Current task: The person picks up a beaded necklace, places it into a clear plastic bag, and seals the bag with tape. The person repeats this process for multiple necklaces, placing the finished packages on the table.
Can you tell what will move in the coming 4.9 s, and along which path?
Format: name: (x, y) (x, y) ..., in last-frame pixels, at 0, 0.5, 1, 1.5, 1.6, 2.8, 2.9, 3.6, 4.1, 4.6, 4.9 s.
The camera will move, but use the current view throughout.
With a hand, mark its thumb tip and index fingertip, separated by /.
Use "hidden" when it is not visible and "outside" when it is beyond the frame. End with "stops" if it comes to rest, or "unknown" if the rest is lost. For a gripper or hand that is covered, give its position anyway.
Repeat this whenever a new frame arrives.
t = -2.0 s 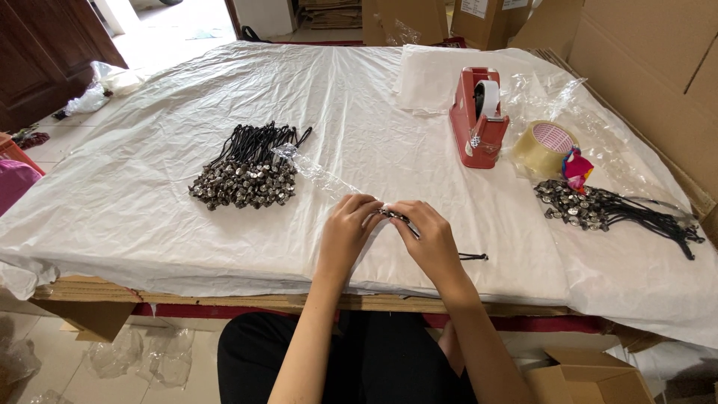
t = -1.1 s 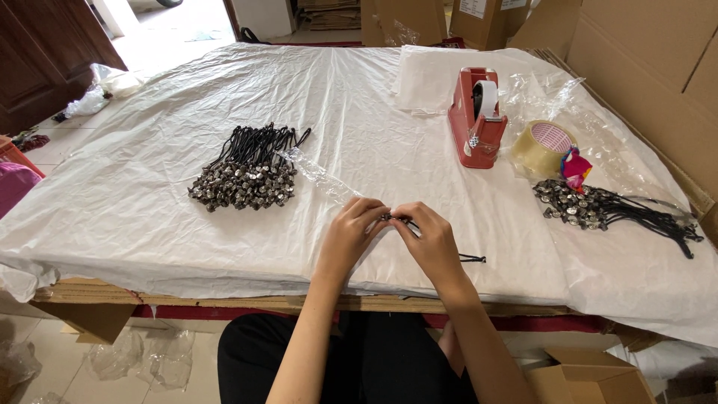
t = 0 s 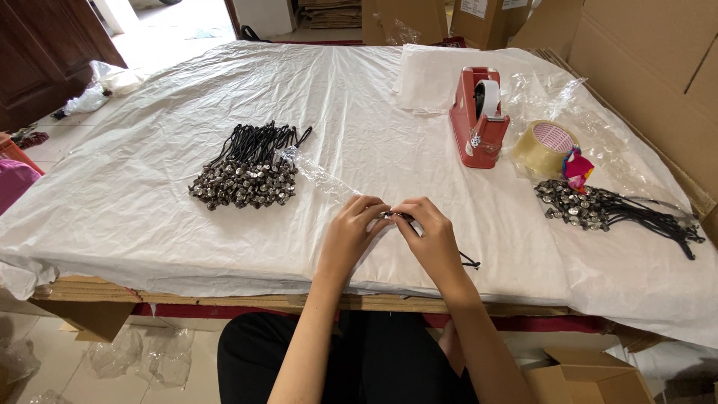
black cord necklace with metal beads: (409, 223) (411, 223) (412, 224) (420, 221) (419, 221) (400, 221) (401, 220) (425, 212) (429, 212) (429, 212) (418, 209)
long narrow clear plastic bag: (333, 183) (339, 182) (346, 186) (351, 189) (349, 188) (312, 173) (314, 173) (344, 168) (346, 167) (348, 167) (334, 167)
left hand: (390, 220)/(390, 211) (386, 220)/(387, 208) (388, 218)/(392, 212) (373, 214)/(376, 200) (368, 205)/(367, 197) (361, 193)/(363, 199) (362, 192)/(365, 198) (401, 196)/(394, 187) (401, 200)/(396, 191) (407, 204)/(404, 197) (392, 191)/(391, 190)
right hand: (394, 215)/(393, 211) (395, 215)/(394, 214) (394, 219)/(395, 201) (400, 211)/(399, 210) (400, 211)/(400, 212) (387, 222)/(391, 202) (388, 220)/(392, 208) (413, 207)/(415, 204) (418, 208)/(419, 206) (416, 208)/(417, 206) (410, 210)/(412, 197)

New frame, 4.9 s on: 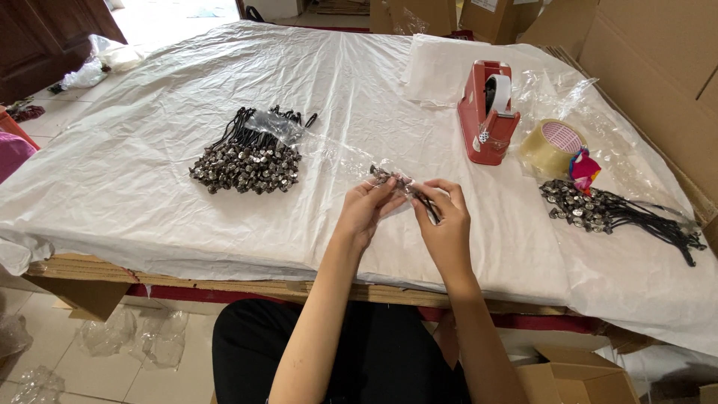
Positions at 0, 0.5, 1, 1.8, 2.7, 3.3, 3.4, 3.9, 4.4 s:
black cord necklace with metal beads: (422, 199) (432, 200) (428, 201) (425, 195) (480, 79) (485, 35) (476, 39) (459, 53) (430, 122)
long narrow clear plastic bag: (338, 151) (340, 152) (344, 151) (335, 146) (419, 128) (463, 114) (448, 118) (439, 156) (425, 213)
left hand: (396, 180)/(394, 179) (395, 180)/(395, 179) (405, 185)/(400, 180) (408, 189)/(406, 181) (418, 203)/(419, 184) (391, 172)/(393, 167) (394, 172)/(396, 166) (395, 187)/(422, 172) (424, 185)/(415, 151)
right hand: (415, 199)/(417, 186) (423, 195)/(424, 189) (417, 197)/(418, 190) (416, 197)/(424, 186) (480, 88)/(478, 69) (490, 18)/outside (482, 33)/outside (464, 44)/(455, 16) (438, 119)/(427, 96)

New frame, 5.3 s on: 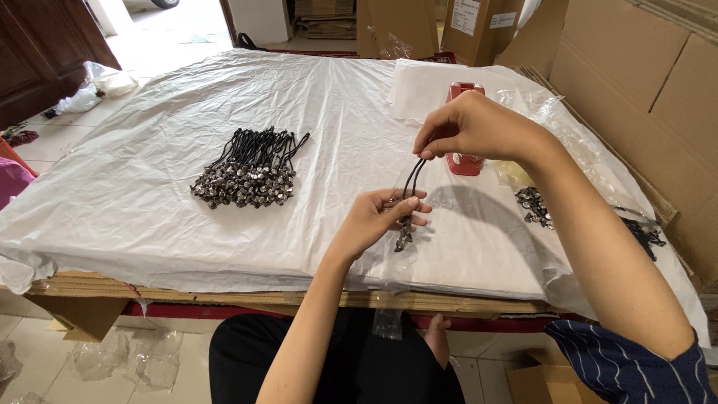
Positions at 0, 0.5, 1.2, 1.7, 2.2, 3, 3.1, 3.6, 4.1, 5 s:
black cord necklace with metal beads: (411, 183) (412, 193) (415, 198) (388, 183) (420, 182) (421, 164) (425, 159) (432, 166) (441, 172) (437, 181)
long narrow clear plastic bag: (398, 254) (392, 271) (380, 267) (385, 265) (403, 266) (397, 243) (398, 239) (400, 240) (401, 244) (401, 261)
left hand: (417, 199)/(424, 194) (424, 205)/(432, 204) (426, 216)/(431, 213) (393, 183)/(405, 195) (424, 195)/(435, 204) (426, 164)/(441, 167) (426, 164)/(440, 166) (432, 170)/(446, 170) (438, 175)/(456, 183) (444, 188)/(454, 200)
right hand: (426, 160)/(417, 153) (427, 177)/(416, 175) (433, 173)/(423, 175) (444, 158)/(443, 164) (421, 152)/(423, 146) (434, 126)/(439, 127) (438, 117)/(443, 120) (442, 135)/(442, 129) (451, 153)/(445, 141) (447, 151)/(442, 143)

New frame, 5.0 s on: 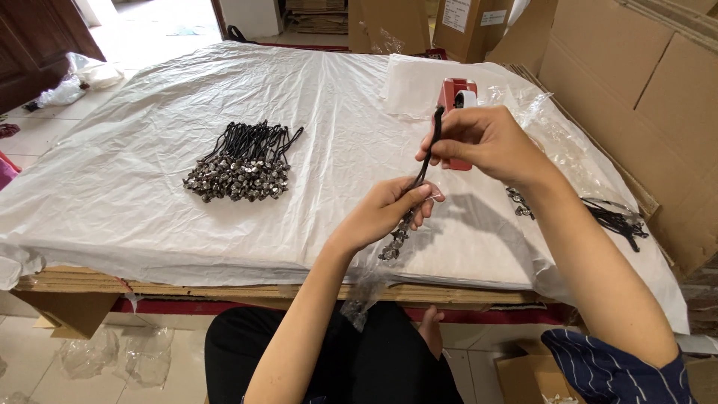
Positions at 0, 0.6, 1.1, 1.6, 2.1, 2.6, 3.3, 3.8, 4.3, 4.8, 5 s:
black cord necklace with metal beads: (420, 180) (411, 167) (389, 151) (380, 150) (384, 157) (387, 166) (387, 164) (399, 178) (404, 183) (424, 194) (428, 207)
long narrow clear plastic bag: (385, 258) (385, 237) (381, 228) (372, 232) (370, 237) (380, 254) (376, 237) (387, 239) (389, 236) (417, 230) (425, 227)
left hand: (427, 186)/(437, 198) (413, 169)/(429, 165) (399, 140)/(413, 144) (382, 141)/(403, 141) (391, 147)/(406, 144) (392, 153)/(406, 151) (395, 151)/(410, 148) (408, 165)/(408, 153) (398, 160)/(393, 154) (380, 153)/(380, 152) (378, 158)/(380, 157)
right hand: (429, 150)/(424, 142) (411, 141)/(415, 136) (425, 163)/(424, 140) (380, 214)/(373, 196) (374, 225)/(376, 199) (366, 230)/(370, 214) (390, 198)/(389, 187) (417, 149)/(419, 147) (424, 150)/(425, 151) (454, 133)/(453, 139) (456, 130)/(456, 134)

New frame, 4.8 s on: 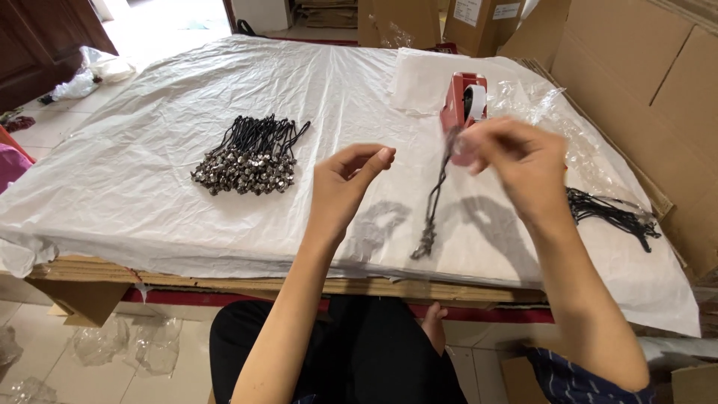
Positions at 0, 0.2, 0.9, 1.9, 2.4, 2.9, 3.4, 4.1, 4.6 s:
black cord necklace with metal beads: (436, 193) (440, 206) (433, 229) (404, 178) (368, 187) (393, 224) (410, 217) (387, 189) (381, 191)
long narrow clear plastic bag: (429, 230) (436, 226) (437, 215) (429, 179) (391, 211) (397, 263) (425, 246) (402, 212) (397, 212)
left hand: (393, 151)/(392, 150) (391, 157)/(392, 155) (384, 170)/(387, 167) (342, 181)/(343, 177) (321, 123)/(317, 113) (406, 155)/(401, 156) (399, 169)/(398, 169) (357, 140)/(355, 142) (356, 143)/(356, 145)
right hand: (468, 132)/(467, 138) (470, 129)/(470, 133) (478, 120)/(479, 124) (528, 183)/(527, 180) (492, 225)/(486, 224) (470, 193)/(450, 197) (389, 191)/(391, 187) (387, 196)/(383, 197) (383, 199)/(382, 199)

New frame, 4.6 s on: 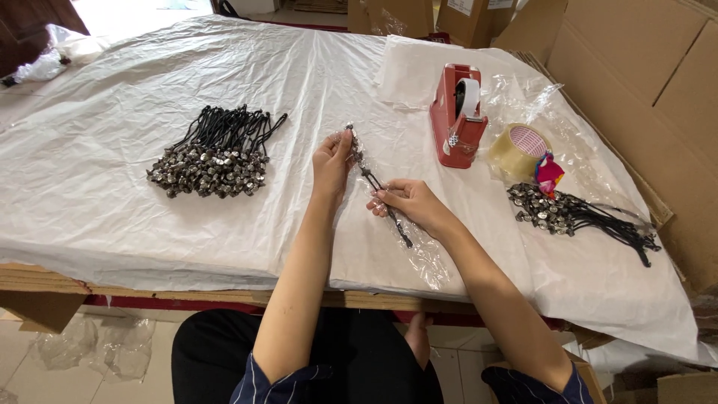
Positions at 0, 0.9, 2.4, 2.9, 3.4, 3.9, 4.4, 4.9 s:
black cord necklace with metal beads: (375, 184) (370, 184) (363, 171) (365, 167) stops
long narrow clear plastic bag: (392, 208) (388, 206) (373, 192) (370, 187) (366, 177) (366, 171) stops
left hand: (349, 132)/(349, 134) (351, 138)/(349, 128) (371, 159)/(363, 153) (379, 169)/(371, 152) (365, 195)/(374, 192) (375, 207)/(371, 190) (368, 202)/(369, 188) (369, 196)/(369, 188)
right hand: (377, 193)/(375, 193) (374, 194)/(373, 190) (389, 219)/(390, 206) (390, 226)/(381, 216) (379, 219)/(379, 213) (380, 199)/(382, 193) stops

